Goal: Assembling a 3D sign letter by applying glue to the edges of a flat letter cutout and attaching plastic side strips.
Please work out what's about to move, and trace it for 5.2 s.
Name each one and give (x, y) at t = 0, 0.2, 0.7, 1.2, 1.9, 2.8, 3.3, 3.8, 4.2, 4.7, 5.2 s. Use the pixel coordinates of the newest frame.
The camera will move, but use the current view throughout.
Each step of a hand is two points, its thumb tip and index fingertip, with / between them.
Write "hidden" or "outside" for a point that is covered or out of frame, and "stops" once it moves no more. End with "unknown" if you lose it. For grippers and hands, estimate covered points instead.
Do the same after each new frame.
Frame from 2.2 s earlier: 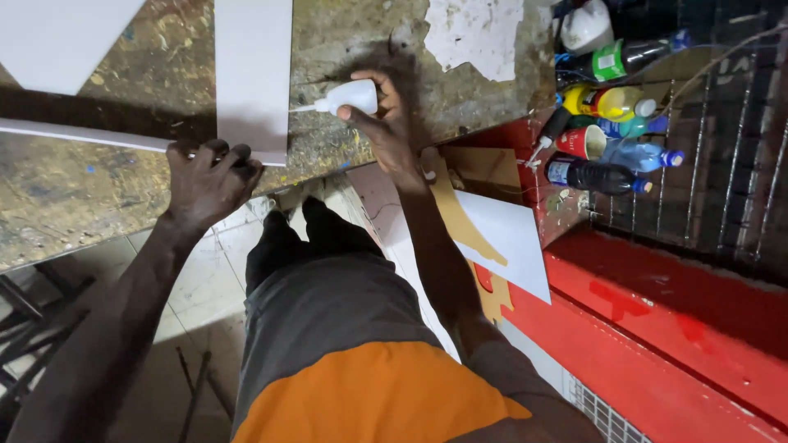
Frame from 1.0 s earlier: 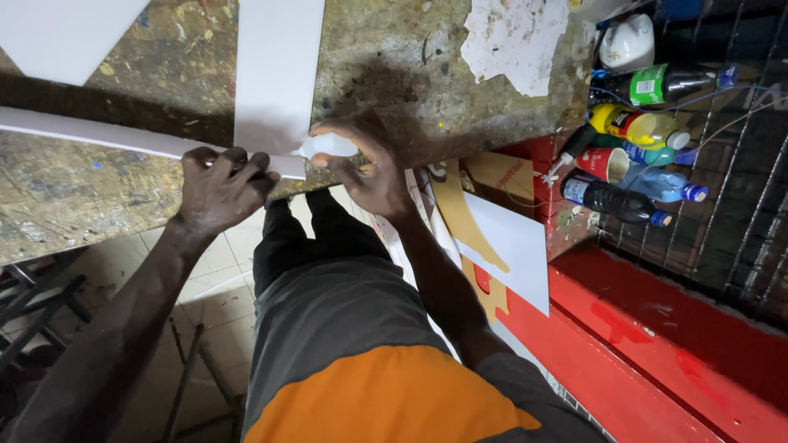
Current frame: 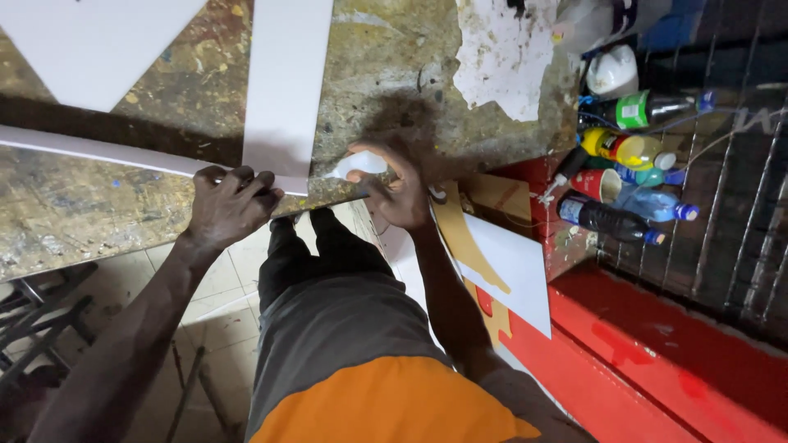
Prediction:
small white glue bottle with nozzle: (359, 165) (361, 164) (342, 133) (390, 109) (402, 99) stops
long white plastic strip: (150, 160) (135, 156) (59, 139) (70, 140) (109, 152) (161, 169) (118, 153) (138, 158) (131, 163) (126, 170) (116, 165)
left hand: (278, 192)/(277, 196) (279, 190)/(277, 192) (281, 195)/(291, 186) (282, 191)/(290, 184) (273, 197)/(274, 192) (272, 190)/(273, 184) (275, 188)/(279, 175) (278, 185)/(279, 181) (278, 190)/(281, 182) (273, 198)/(279, 182) (257, 178)/(254, 170)
right hand: (346, 176)/(347, 152) (349, 173)/(353, 148) (336, 144)/(355, 111) (383, 114)/(396, 94) (414, 123)/(433, 117) (380, 155)/(379, 154) (386, 151)/(373, 150) (379, 140)/(399, 155) (327, 171)/(331, 158) (304, 195)/(314, 196) (304, 190)/(317, 192)

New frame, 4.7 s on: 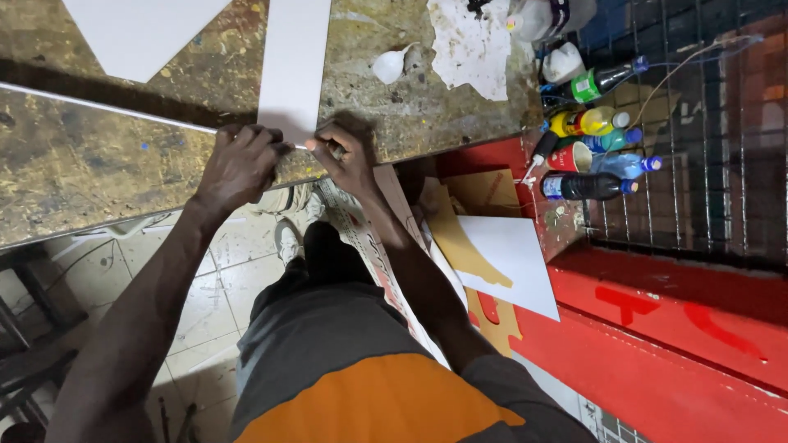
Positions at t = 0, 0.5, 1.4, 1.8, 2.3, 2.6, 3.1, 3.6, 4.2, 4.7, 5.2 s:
small white glue bottle with nozzle: (388, 66) (388, 66) (388, 66) (388, 66) (388, 66) (375, 64) (330, 96) (310, 99) (311, 102) (311, 105) (335, 107)
long white plastic strip: (150, 117) (141, 112) (136, 111) (137, 111) (152, 116) (157, 125) (159, 124) (161, 117) (157, 116) (163, 120) (167, 117)
left hand: (276, 168)/(282, 149) (262, 145)/(260, 133) (255, 142)/(251, 142) (258, 145)/(252, 140) (254, 152)/(252, 138) (248, 163)/(250, 145) (250, 158)/(248, 156) (257, 149)/(248, 155) (255, 146)/(246, 152) stops
right hand: (307, 135)/(315, 142) (306, 137)/(318, 144) (306, 137)/(315, 145) (325, 124)/(320, 136) (376, 86)/(430, 58) (364, 71)/(374, 54) (320, 111)/(332, 83) (302, 112)/(297, 95) (305, 113)/(297, 98) (308, 116)/(300, 100) (329, 114)/(321, 102)

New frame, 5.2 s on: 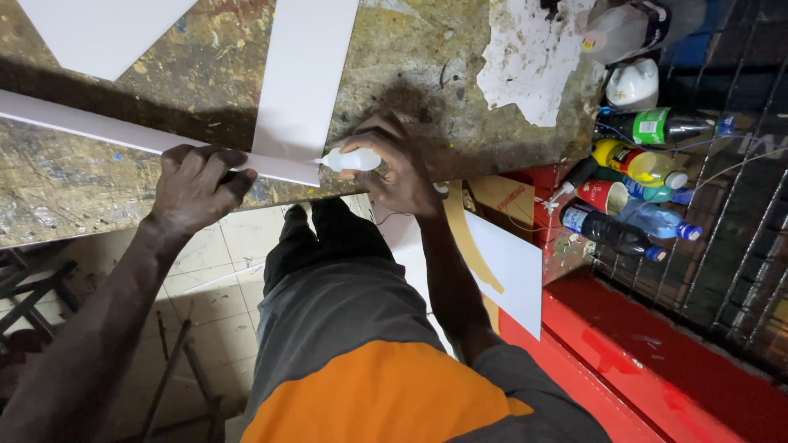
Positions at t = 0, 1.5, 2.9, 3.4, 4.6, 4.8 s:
small white glue bottle with nozzle: (353, 159) (413, 77) stops
long white plastic strip: (150, 139) (148, 134) (110, 127) stops
left hand: (251, 169)/(245, 180) (258, 164)/(254, 164) (248, 168)/(242, 162) (243, 157)/(234, 144) (246, 157)/(235, 147) (245, 158)/(233, 151)
right hand: (345, 163)/(337, 149) (420, 117)/(449, 95) (292, 162)/(282, 153) (286, 164)/(279, 157) (287, 155)/(279, 149) (275, 160)/(275, 149)

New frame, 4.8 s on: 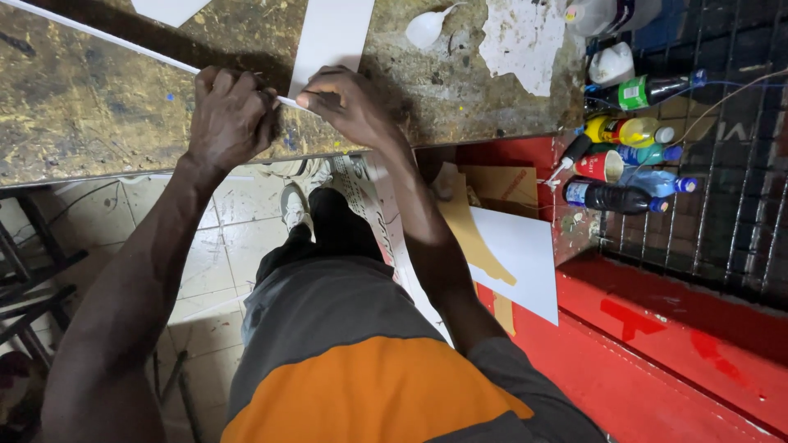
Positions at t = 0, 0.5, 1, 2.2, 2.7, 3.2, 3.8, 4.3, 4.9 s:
long white plastic strip: (160, 57) (162, 59) (165, 59) (158, 56) (146, 47) (115, 33) (143, 51) (145, 62) outside
left hand: (274, 107)/(262, 103) (274, 108)/(262, 103) (275, 105)/(261, 104) (271, 109)/(269, 96) (281, 106)/(275, 96) (275, 106)/(275, 99) (274, 103)/(268, 85) (239, 96)/(225, 69) outside
right hand: (303, 101)/(303, 96) (306, 102)/(304, 97) (304, 101)/(303, 99) (304, 103)/(306, 96) (307, 100)/(313, 103) (307, 105)/(311, 101) (307, 99)/(302, 93) (298, 71)/(288, 57) outside

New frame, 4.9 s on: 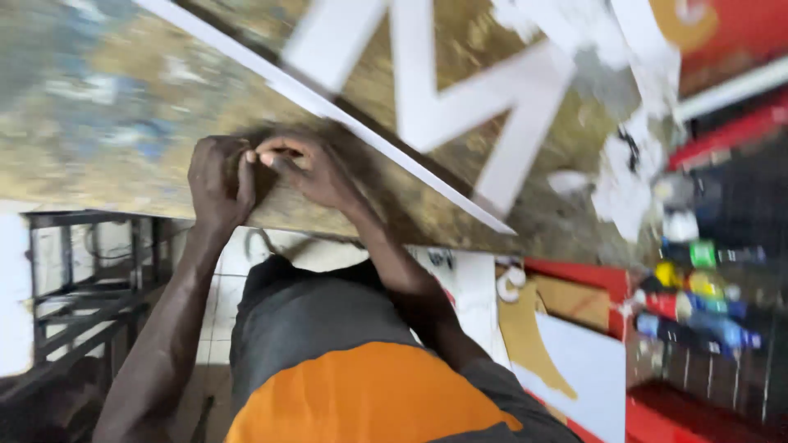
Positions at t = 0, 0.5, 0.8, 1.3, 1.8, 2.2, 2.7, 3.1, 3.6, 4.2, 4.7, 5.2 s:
small green spray bottle with white top: hidden outside outside outside (379, 163) (532, 211) (552, 220) (529, 225) (538, 228) stops
long white plastic strip: (326, 108) (326, 108) (326, 108) (326, 108) (326, 108) (326, 108) (326, 108) (380, 142) (383, 140) (386, 149) (383, 151) (379, 155)
left hand: (251, 153)/(246, 150) outside outside outside (337, 158)/(334, 142) (454, 213)/(449, 211) (508, 233)/(498, 224) (457, 220)/(475, 214) (469, 218)/(470, 215) (471, 220)/(456, 213) (472, 214)/(467, 213) (469, 215)/(465, 211)
right hand: (264, 157)/(256, 147) (58, 84)/(45, 48) (10, 93)/(9, 50) (8, 74)/outside (350, 172)/(354, 157) (549, 204)/(533, 202) (572, 215)/(538, 207) (521, 225)/(549, 211) (498, 229)/(495, 223) stops

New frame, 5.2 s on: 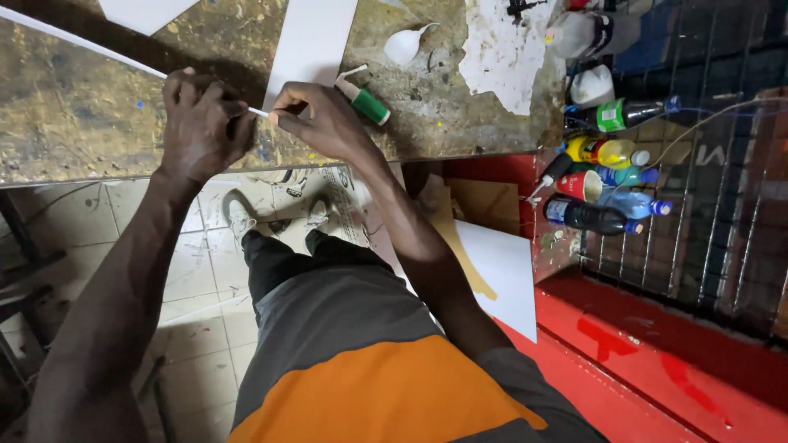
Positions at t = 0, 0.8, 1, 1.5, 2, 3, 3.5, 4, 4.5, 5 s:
small green spray bottle with white top: (366, 103) (361, 98) (357, 105) (295, 103) (283, 97) (285, 100) (287, 104) (335, 102) (319, 112) (323, 114)
right hand: (275, 117)/(278, 116) (345, 106)/(356, 90) (346, 114)/(354, 95) (286, 128)/(282, 98) (278, 123)/(277, 94) (270, 121)/(273, 92) (272, 117)/(277, 95) (317, 107)/(320, 86) (295, 121)/(300, 105) (302, 119)/(310, 102)

